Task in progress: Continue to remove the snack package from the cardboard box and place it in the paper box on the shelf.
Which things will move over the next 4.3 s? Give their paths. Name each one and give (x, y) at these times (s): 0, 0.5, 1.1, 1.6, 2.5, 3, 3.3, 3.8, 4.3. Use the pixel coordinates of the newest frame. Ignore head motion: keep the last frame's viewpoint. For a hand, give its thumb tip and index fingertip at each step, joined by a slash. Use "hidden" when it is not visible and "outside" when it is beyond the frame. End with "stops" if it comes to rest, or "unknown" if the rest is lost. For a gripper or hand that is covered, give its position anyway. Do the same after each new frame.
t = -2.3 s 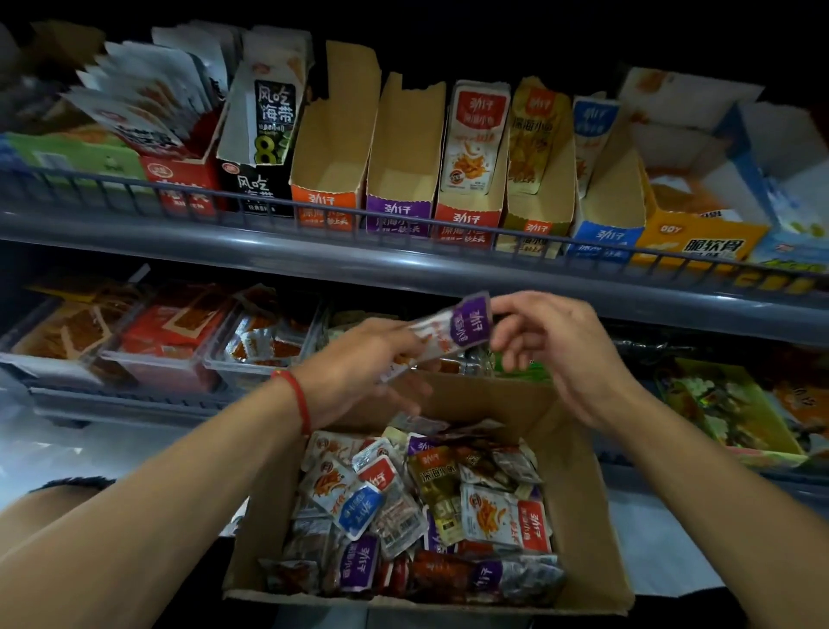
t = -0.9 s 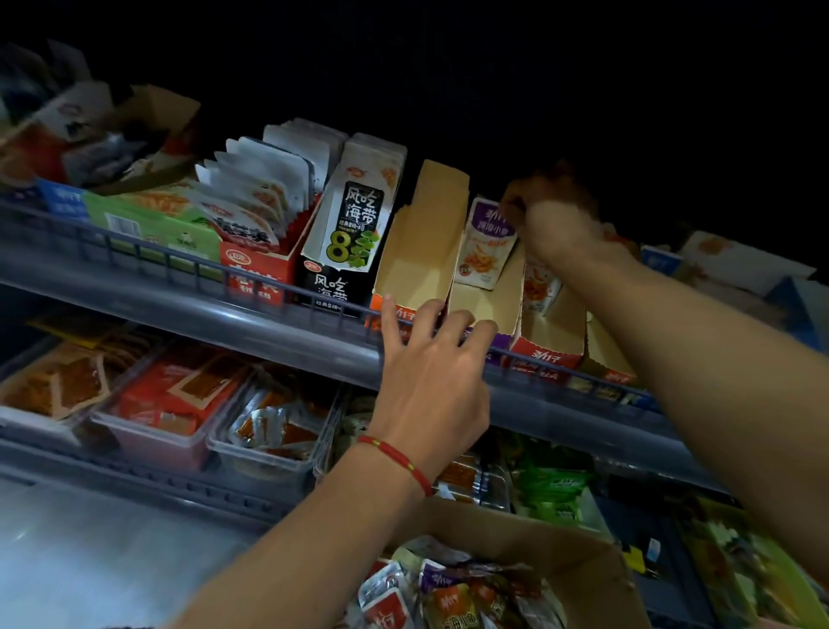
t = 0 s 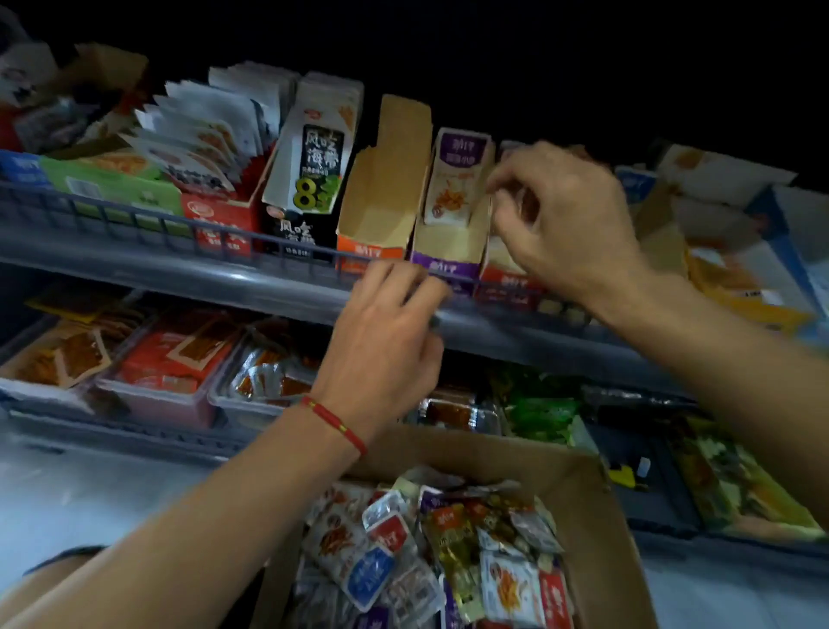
gold snack packet: hidden hidden (506, 499) (511, 420) (595, 179) (574, 204) (575, 203) (577, 194) (577, 194)
left hand: (425, 329)/(441, 297) (415, 525)/(428, 500) (479, 497)/(472, 479) (495, 415)/(487, 418) (443, 326)/(455, 259) (448, 326)/(463, 251) (444, 327)/(461, 252) (444, 336)/(464, 262) (480, 451)/(506, 430)
right hand: (499, 189)/(494, 181) (511, 529)/(505, 510) (519, 497)/(511, 475) (565, 394)/(551, 379) (636, 145)/(627, 128) (601, 173)/(593, 164) (601, 165)/(595, 159) (617, 169)/(616, 146) (555, 394)/(539, 395)

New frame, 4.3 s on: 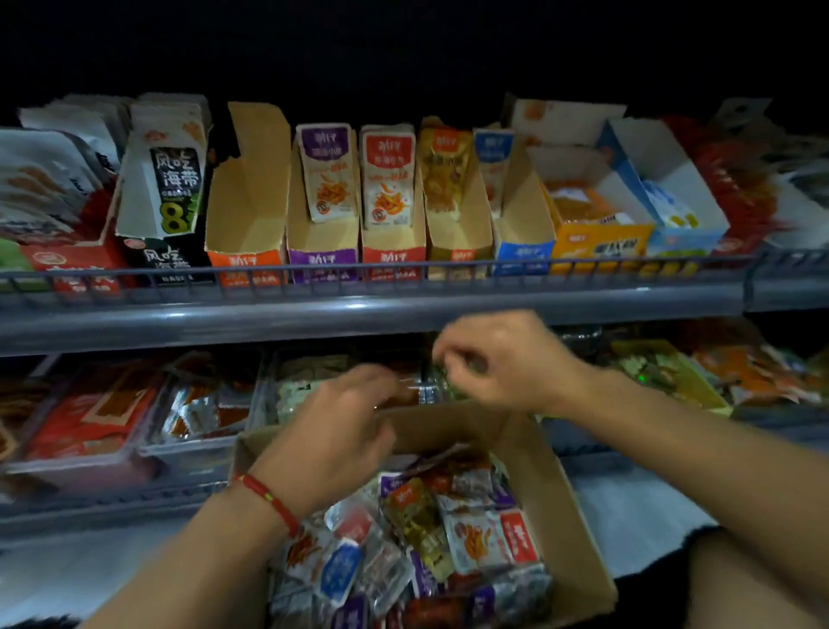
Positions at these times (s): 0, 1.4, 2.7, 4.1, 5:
orange and white snack packet: hidden (373, 393) (261, 172) stops
left hand: (389, 420)/(414, 395) (359, 349)/(381, 334) (287, 297)/(281, 249) (348, 571)/(313, 509) (427, 443)/(423, 414)
right hand: (445, 350)/(436, 355) (429, 379)/(422, 338) (269, 127)/(271, 126) (484, 502)/(480, 495) (487, 394)/(468, 373)

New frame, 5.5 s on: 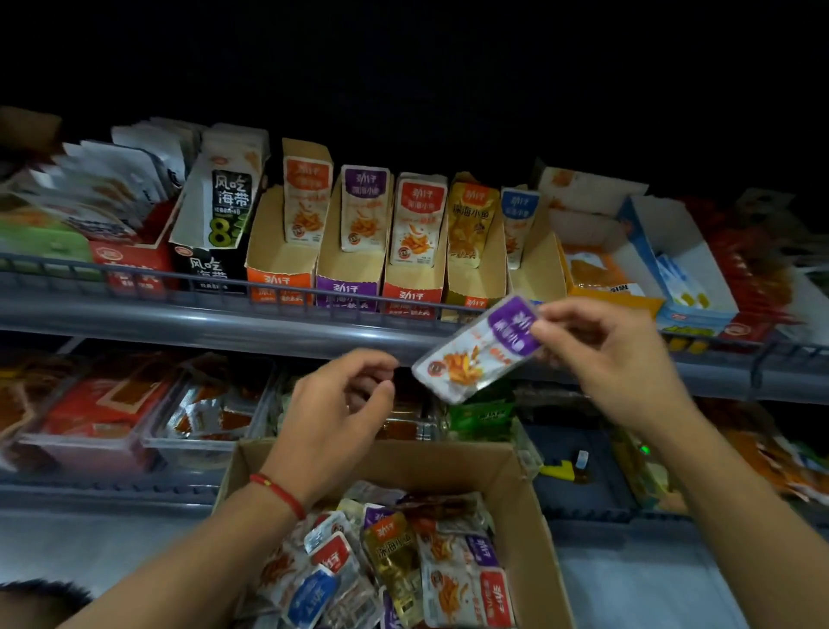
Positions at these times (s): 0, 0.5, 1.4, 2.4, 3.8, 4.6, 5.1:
purple and white snack packet: (479, 349) (370, 154) (364, 209) stops
red and white snack packet: hidden hidden hidden hidden (376, 337) (415, 225) (420, 225)
left hand: (388, 385)/(398, 364) (332, 341)/(349, 277) (349, 354)/(371, 291) (365, 494)/(380, 485) (340, 326)/(345, 321) (310, 331)/(309, 293) (311, 336)/(311, 292)
right hand: (537, 333)/(528, 323) (407, 121)/(405, 109) (379, 173)/(380, 161) (467, 505)/(448, 485) (408, 291)/(403, 285) (431, 191)/(426, 178) (436, 193)/(436, 177)

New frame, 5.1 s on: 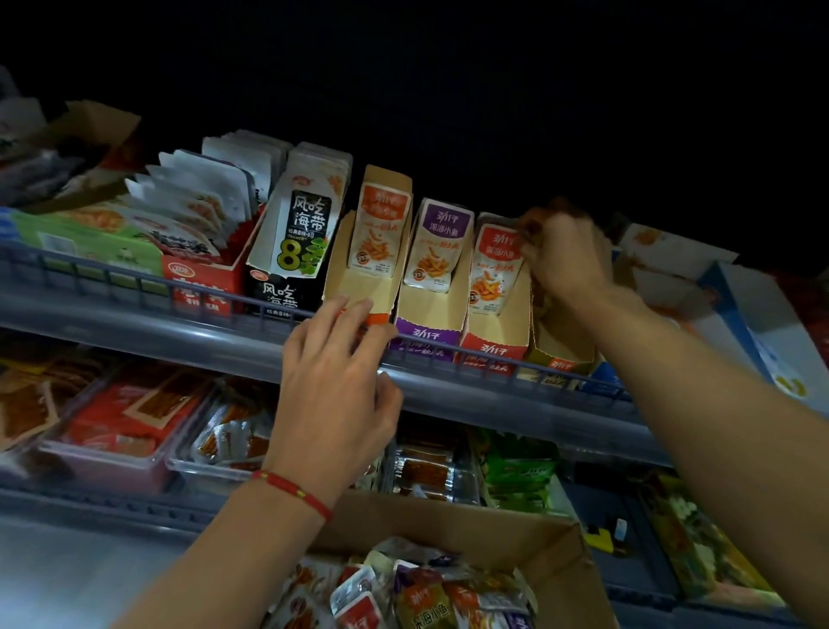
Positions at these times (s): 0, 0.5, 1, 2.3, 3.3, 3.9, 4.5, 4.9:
red and white snack packet: hidden hidden hidden (558, 235) (494, 272) stops
red and white snack packet: outside outside outside outside outside outside outside (492, 610)
left hand: (388, 385)/(393, 336) (428, 448)/(440, 423) (404, 594)/(417, 559) (419, 422)/(426, 385) (411, 408)/(418, 354) (423, 457)/(436, 417) (444, 569)/(455, 547) (472, 568)/(468, 559)
right hand: (520, 239)/(521, 222) (512, 413)/(501, 405) (464, 591)/(461, 571) (626, 201)/(615, 193) (515, 248)/(514, 222) (524, 397)/(513, 384) outside/(481, 618) (491, 604)/(490, 573)

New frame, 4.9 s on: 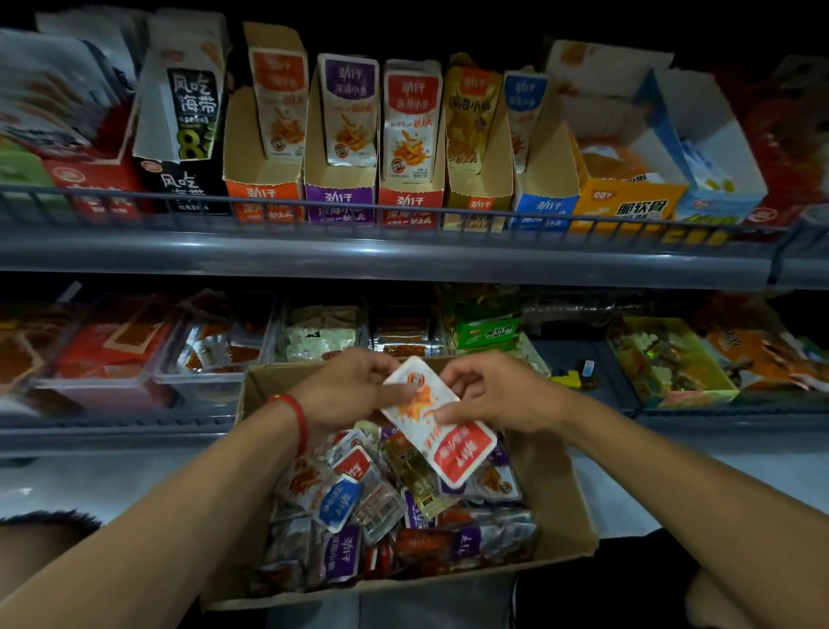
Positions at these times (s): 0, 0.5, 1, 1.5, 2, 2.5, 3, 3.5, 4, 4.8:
red and white snack packet: (438, 421) (438, 278) (431, 50) (407, 130) stops
gold snack packet: (414, 477) (414, 477) (414, 477) (414, 477) (414, 477) (414, 477) (414, 477) (415, 467) (443, 377) (519, 81)
left hand: (418, 394)/(417, 391) (395, 288)/(410, 282) (353, 247)/(346, 207) (341, 269)/(336, 212) (341, 274)/(333, 211) (334, 285)/(337, 235) (402, 418)/(416, 410) (417, 450)/(404, 416) (431, 330)/(426, 332) (355, 274)/(357, 246)
right hand: (437, 418)/(437, 397) (493, 269)/(485, 268) (474, 7)/(473, 0) (408, 96)/(409, 89) (420, 86)/(422, 64) (433, 85)/(435, 66) (467, 385)/(454, 380) (482, 389)/(468, 383) (435, 386)/(427, 366) (570, 40)/(572, 23)

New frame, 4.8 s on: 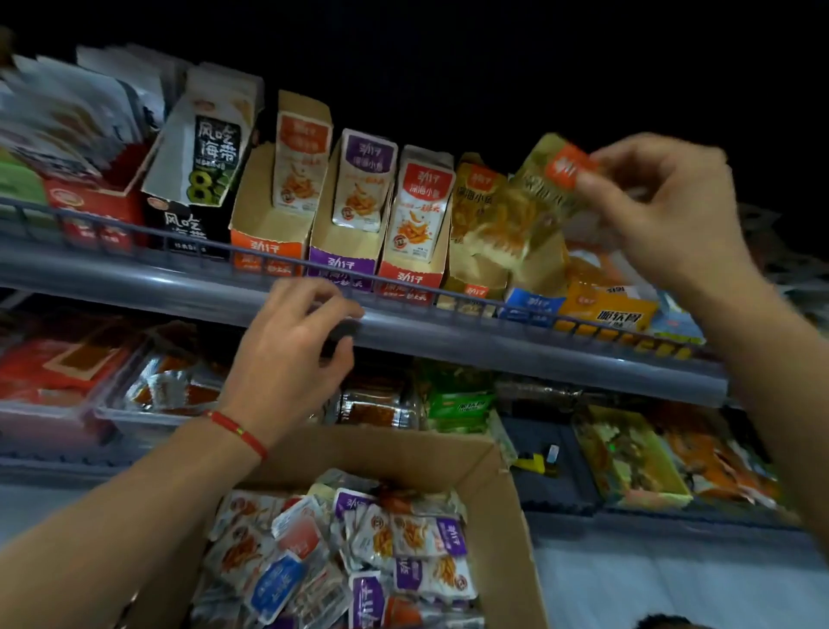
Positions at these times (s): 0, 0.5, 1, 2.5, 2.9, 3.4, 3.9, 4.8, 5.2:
gold snack packet: (530, 201) (490, 188) (475, 211) (464, 254) (468, 274) (477, 215) (476, 209) stops
left hand: (344, 341)/(351, 314) (314, 334)/(335, 272) (319, 331)/(339, 266) (325, 359)/(355, 299) (328, 358)/(356, 297) (331, 358)/(357, 292) (329, 346)/(354, 281) (330, 348)/(353, 282) (339, 356)/(367, 326)
right hand: (577, 176)/(580, 163) (525, 160)/(522, 145) (495, 195)/(492, 182) (464, 281)/(463, 250) (462, 273)/(454, 262) (490, 178)/(487, 171) (484, 170)/(483, 172) (486, 175)/(485, 163) (506, 179)/(499, 170)

